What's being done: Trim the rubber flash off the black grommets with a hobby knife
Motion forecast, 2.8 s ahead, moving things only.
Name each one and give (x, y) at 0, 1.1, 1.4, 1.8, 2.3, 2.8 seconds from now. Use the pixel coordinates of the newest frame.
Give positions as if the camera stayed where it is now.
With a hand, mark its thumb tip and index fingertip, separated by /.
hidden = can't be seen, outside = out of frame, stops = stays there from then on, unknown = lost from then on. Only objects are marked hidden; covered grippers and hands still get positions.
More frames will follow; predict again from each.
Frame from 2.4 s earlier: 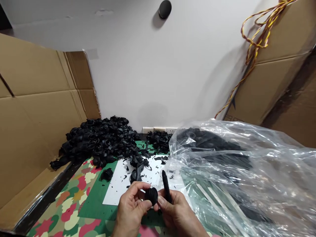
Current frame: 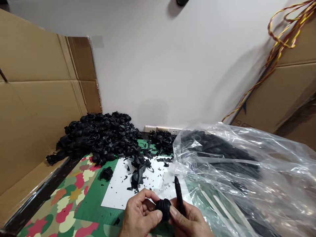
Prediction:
black-handled hobby knife: (179, 194) (155, 193) (157, 192) (157, 190) (156, 187) (158, 187)
black ribbed rubber grommet: (163, 209) (142, 207) (143, 204) (145, 201) stops
left hand: (163, 212)/(160, 203) (139, 215)/(140, 205) (141, 211)/(138, 200) (141, 205)/(142, 211) (138, 199)/(136, 206) (140, 198)/(137, 205)
right hand: (170, 207)/(168, 212) (145, 201)/(143, 213) (146, 199)/(143, 210) (147, 197)/(147, 209) (143, 194)/(149, 206) (147, 195)/(147, 204)

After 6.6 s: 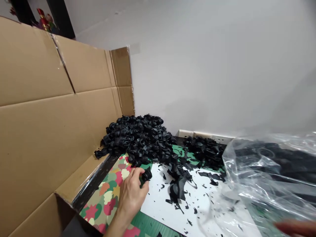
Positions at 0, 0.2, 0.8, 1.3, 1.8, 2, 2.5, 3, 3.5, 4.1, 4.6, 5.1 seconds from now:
black-handled hobby knife: hidden (214, 199) (190, 195) (184, 199) (178, 198) (209, 165) (209, 182) (197, 193) (226, 165) (205, 192) (185, 200) (210, 182)
black ribbed rubber grommet: (146, 175) (168, 187) (181, 190) (177, 190) (177, 195) (183, 203) (180, 194) (187, 200) (187, 201) (187, 203) (188, 208) (186, 202)
left hand: (144, 182)/(146, 174) (162, 194)/(163, 181) (181, 196)/(175, 189) (182, 197)/(171, 187) (187, 202)/(183, 213) (187, 207)/(181, 220) (178, 191)/(175, 201) (186, 205)/(186, 214) (204, 228)/outside (192, 210)/(186, 215) (198, 218)/(198, 223) (192, 212)/(184, 213)

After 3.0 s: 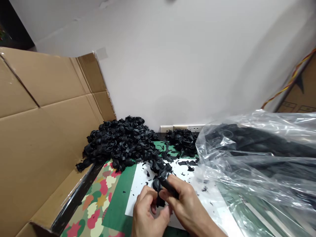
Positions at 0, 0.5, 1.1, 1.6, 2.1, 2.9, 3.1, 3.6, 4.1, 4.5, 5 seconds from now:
black-handled hobby knife: (169, 188) (191, 156) (176, 186) (162, 197) (181, 174) (177, 193) (181, 191) (182, 168) (177, 179) (166, 215) (190, 168)
black ribbed rubber grommet: (159, 197) (160, 199) (160, 200) (160, 204) (157, 199) (159, 191) (163, 193) (183, 235) (155, 197) (156, 198) (152, 199)
left hand: (163, 202)/(163, 211) (175, 220)/(172, 231) (167, 205)/(162, 212) (168, 212)/(171, 217) (164, 207)/(159, 211) (159, 188)/(156, 188) (165, 192)/(161, 185) (172, 214)/(166, 212) (154, 194)/(152, 187) (156, 193)/(153, 189) (151, 196)/(150, 190)
right hand: (165, 191)/(171, 197) (179, 160)/(180, 167) (167, 186)/(168, 195) (177, 190)/(172, 192) (178, 175)/(182, 184) (170, 191)/(167, 193) (170, 187)/(171, 196) (174, 169)/(178, 179) (171, 177)/(172, 184) (167, 198)/(160, 203) (181, 166)/(186, 178)

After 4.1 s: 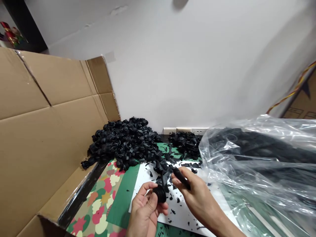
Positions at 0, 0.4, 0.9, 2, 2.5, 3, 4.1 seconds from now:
black-handled hobby knife: (182, 178) (170, 212) (195, 169) (168, 201) (177, 188) (186, 171) (186, 178)
black ribbed rubber grommet: (159, 194) (161, 196) (157, 196) (157, 193) (144, 187) (144, 191) (150, 195)
left hand: (159, 191)/(156, 186) (161, 191)/(157, 187) (156, 193)/(155, 188) (153, 186)/(159, 186) (138, 177)/(144, 188) (138, 181)/(149, 186) (143, 185)/(149, 186)
right hand: (175, 176)/(176, 183) (171, 196)/(164, 201) (186, 166)/(190, 178) (170, 200)/(165, 207) (179, 187)/(173, 191) (190, 172)/(186, 175) (173, 176)/(175, 191)

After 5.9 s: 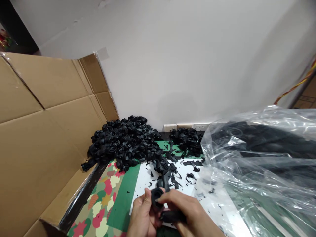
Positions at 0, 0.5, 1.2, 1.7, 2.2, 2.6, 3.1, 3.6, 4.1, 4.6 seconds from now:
black-handled hobby knife: (172, 217) (185, 200) (165, 220) (188, 192) (182, 197) (181, 197) (177, 199) (181, 187) (178, 189) (180, 185)
black ribbed rubber grommet: (157, 198) (153, 196) (159, 203) (152, 197) (153, 196) (158, 198) (162, 202) (167, 198) (167, 201) (168, 200)
left hand: (149, 186)/(161, 191) (143, 185)/(156, 190) (156, 195)/(165, 201) (143, 187)/(158, 191) (145, 187)/(157, 192) (149, 189)/(160, 195) (154, 191)/(160, 207) (163, 193)/(164, 205) (165, 195)/(166, 207) (166, 193)/(165, 208)
right hand: (168, 209)/(159, 208) (172, 193)/(172, 204) (175, 219)/(158, 212) (172, 187)/(177, 197) (167, 193)/(172, 205) (168, 194)/(170, 199) (168, 201)/(164, 197) (170, 196)/(171, 196) (169, 201)/(173, 202) (170, 201)/(169, 201)

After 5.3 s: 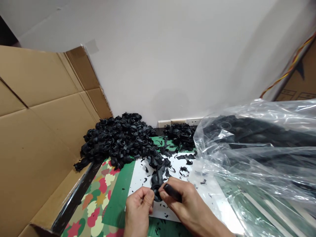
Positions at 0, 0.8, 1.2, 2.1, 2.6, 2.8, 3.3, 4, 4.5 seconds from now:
black-handled hobby knife: (172, 192) (160, 203) (182, 176) (177, 180) (179, 180) (178, 180) (178, 180) (176, 182) (175, 184)
left hand: (153, 188)/(154, 202) (158, 200)/(158, 205) (151, 187)/(152, 201) (161, 201)/(151, 181) (161, 199)/(157, 185) (159, 196)/(154, 183) (155, 194)/(150, 185) (151, 194)/(149, 189) (151, 195)/(149, 190)
right hand: (163, 190)/(166, 203) (169, 202)/(163, 200) (172, 179)/(174, 187) (160, 186)/(160, 184) (162, 187)/(164, 183) (161, 186)/(165, 183) (159, 187)/(165, 185) (156, 191)/(165, 188) (155, 194)/(163, 189)

